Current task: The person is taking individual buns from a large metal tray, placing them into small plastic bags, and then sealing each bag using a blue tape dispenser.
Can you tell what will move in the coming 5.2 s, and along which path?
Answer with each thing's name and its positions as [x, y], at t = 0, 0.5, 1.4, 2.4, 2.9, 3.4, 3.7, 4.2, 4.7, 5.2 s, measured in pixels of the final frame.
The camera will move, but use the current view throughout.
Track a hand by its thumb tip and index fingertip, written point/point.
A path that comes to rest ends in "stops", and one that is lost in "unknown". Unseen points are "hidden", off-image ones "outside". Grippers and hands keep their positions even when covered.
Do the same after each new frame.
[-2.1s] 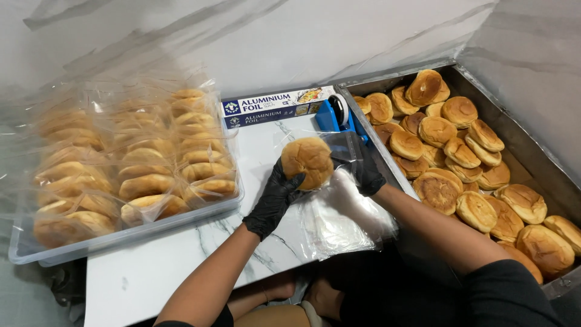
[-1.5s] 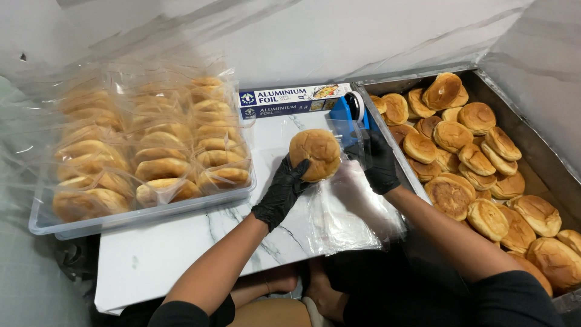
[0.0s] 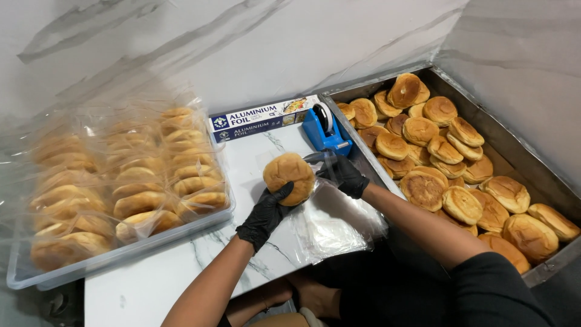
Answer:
golden bun in clear plastic bag: [289, 179] [288, 180] [292, 182] [297, 174] [295, 174] [297, 166] [299, 165] [297, 169] [291, 176] [291, 176]
left hand: [295, 182]/[291, 171] [294, 180]/[291, 171] [275, 162]/[291, 168] [293, 181]/[288, 170] [300, 179]/[293, 164] [295, 174]/[289, 159] [297, 177]/[289, 155] [296, 173]/[298, 157] [295, 180]/[290, 166] [290, 176]/[289, 167]
right hand: [314, 149]/[312, 157] [318, 166]/[317, 152] [317, 172]/[321, 166] [326, 143]/[329, 153] [303, 188]/[298, 155] [311, 178]/[305, 149] [320, 173]/[305, 154] [304, 186]/[299, 158] [311, 185]/[308, 170] [318, 169]/[313, 138]

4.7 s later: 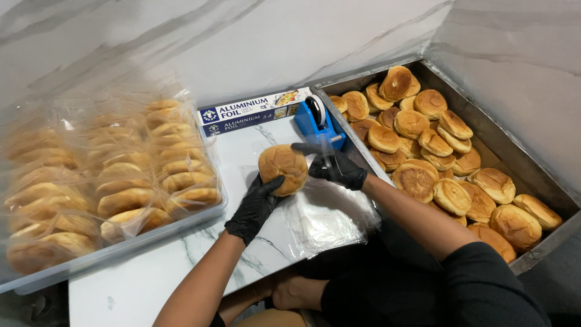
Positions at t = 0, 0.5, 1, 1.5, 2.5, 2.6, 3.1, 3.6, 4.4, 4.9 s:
golden bun in clear plastic bag: [282, 170] [283, 170] [277, 161] [284, 162] [297, 210] [293, 223] [133, 266] [121, 193] [118, 200] [98, 215]
left hand: [287, 174]/[281, 159] [282, 170]/[280, 160] [275, 164]/[272, 152] [284, 169]/[277, 156] [293, 259]/[278, 213] [298, 270]/[278, 224] [143, 288]/[119, 248] [126, 215]/[110, 188] [91, 221]/[75, 197] [79, 242]/[60, 204]
right hand: [303, 178]/[300, 163] [310, 163]/[304, 131] [326, 148]/[317, 129] [298, 155]/[297, 159] [293, 185]/[286, 185] [287, 197]/[280, 199] [307, 188]/[292, 187] [296, 197]/[289, 198] [295, 201]/[288, 201] [297, 204]/[289, 204]

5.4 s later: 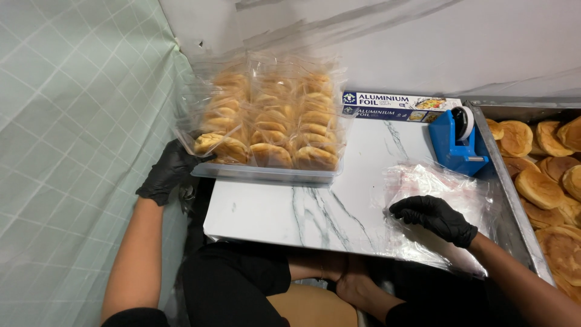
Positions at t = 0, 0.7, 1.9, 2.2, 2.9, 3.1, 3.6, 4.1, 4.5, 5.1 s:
golden bun in clear plastic bag: [219, 146] [246, 150] [241, 148] stops
small clear plastic bag: hidden hidden [431, 222] [430, 214] [437, 200] [433, 203] [427, 190] [432, 183] [434, 190] [424, 208]
left hand: [214, 156]/[209, 133] [239, 161]/[235, 131] [421, 209]/[418, 166] [421, 193]/[412, 181] [410, 179]/[403, 169] [405, 172]/[407, 162] [395, 159]/[391, 162] [397, 152]/[403, 137] [406, 163]/[405, 146] [409, 171]/[409, 163]
right hand: [400, 209]/[391, 206] [399, 210]/[390, 207] [439, 188]/[436, 171] [444, 174]/[445, 166] [455, 169]/[478, 141] [444, 173]/[462, 146] [463, 163]/[485, 139] [438, 171]/[459, 140] [436, 167]/[437, 152] [423, 178]/[426, 168]

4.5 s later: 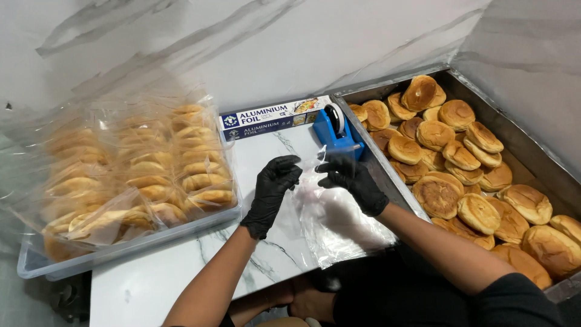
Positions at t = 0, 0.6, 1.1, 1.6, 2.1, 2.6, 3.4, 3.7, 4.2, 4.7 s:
round golden bun with browned patch: [485, 137] [485, 137] [485, 137] [485, 137] [485, 137] [490, 145] [469, 129] [468, 127] [460, 164] [454, 169]
small clear plastic bag: [330, 191] [330, 208] [331, 209] [331, 208] [335, 211] [339, 217] stops
left hand: [301, 172]/[296, 156] [307, 178]/[304, 171] [304, 178]/[302, 175] [291, 174]/[294, 175] [294, 179]/[300, 182] [307, 192]/[312, 194] [302, 191]/[308, 198] [304, 191]/[310, 198] [305, 188]/[312, 192] [310, 192]/[314, 195]
right hand: [326, 170]/[322, 154] [321, 180]/[321, 169] [323, 175]/[324, 174] [325, 172]/[327, 169] [339, 162]/[332, 159] [467, 118]/[492, 108] [467, 140]/[469, 139] [479, 132]/[494, 122] [457, 175]/[463, 146] [450, 174]/[457, 160]

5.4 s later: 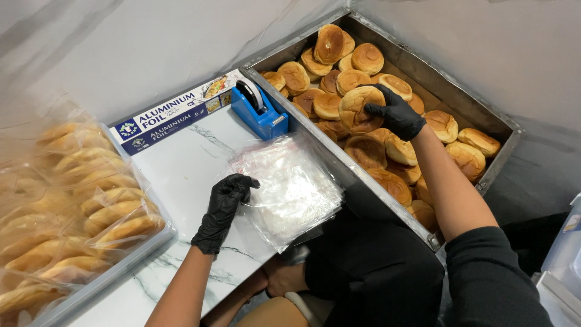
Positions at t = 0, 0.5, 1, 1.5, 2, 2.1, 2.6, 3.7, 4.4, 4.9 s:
round golden bun with browned patch: [362, 109] [305, 135] [254, 151] [255, 157] [261, 172] [261, 179] [255, 174] [248, 174] [248, 182] [250, 188]
small clear plastic bag: [287, 193] [286, 194] [277, 200] [276, 195] [275, 193] [273, 194] [267, 187] [257, 177] stops
left hand: [249, 178]/[253, 179] [248, 175]/[253, 177] [251, 178]/[258, 180] [245, 172]/[244, 173] [238, 168]/[236, 173] [237, 168]/[235, 172] [229, 164]/[222, 162] [249, 182]/[243, 160] [248, 183]/[234, 156] [251, 186]/[241, 159]
right hand: [361, 106]/[362, 86] [302, 122]/[303, 102] [263, 144]/[258, 116] [262, 147]/[247, 124] [260, 165]/[248, 143] [258, 165]/[246, 151] [255, 180]/[241, 146] [260, 147]/[259, 136] [257, 168]/[254, 146] [268, 133]/[259, 143]

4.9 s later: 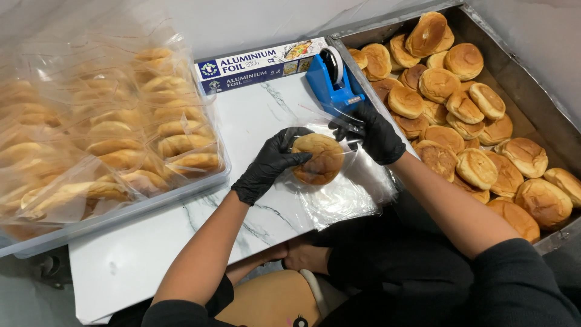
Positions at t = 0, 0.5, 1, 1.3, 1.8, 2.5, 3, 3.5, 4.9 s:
round golden bun with browned patch: [317, 158] [316, 168] [321, 124] [314, 127] [306, 133] [306, 137] [299, 134] [286, 125] [291, 120]
small clear plastic bag: [321, 150] [320, 156] [327, 125] [324, 128] [321, 131] [321, 135] [313, 129] [301, 119] [303, 108]
left hand: [315, 156]/[311, 128] [317, 163]/[314, 137] [291, 130]/[297, 115] [307, 135]/[300, 117] [306, 137]/[299, 122] [303, 138]/[296, 122] [295, 132]/[291, 119] [281, 123]/[279, 112] [284, 126]/[281, 110]
right hand: [349, 109]/[334, 117] [322, 160]/[320, 138] [339, 121]/[348, 97] [335, 126]/[343, 107] [325, 130]/[333, 123] [349, 119]/[339, 117] [373, 103]/[340, 105] [331, 125]/[334, 119] [318, 131]/[317, 134]

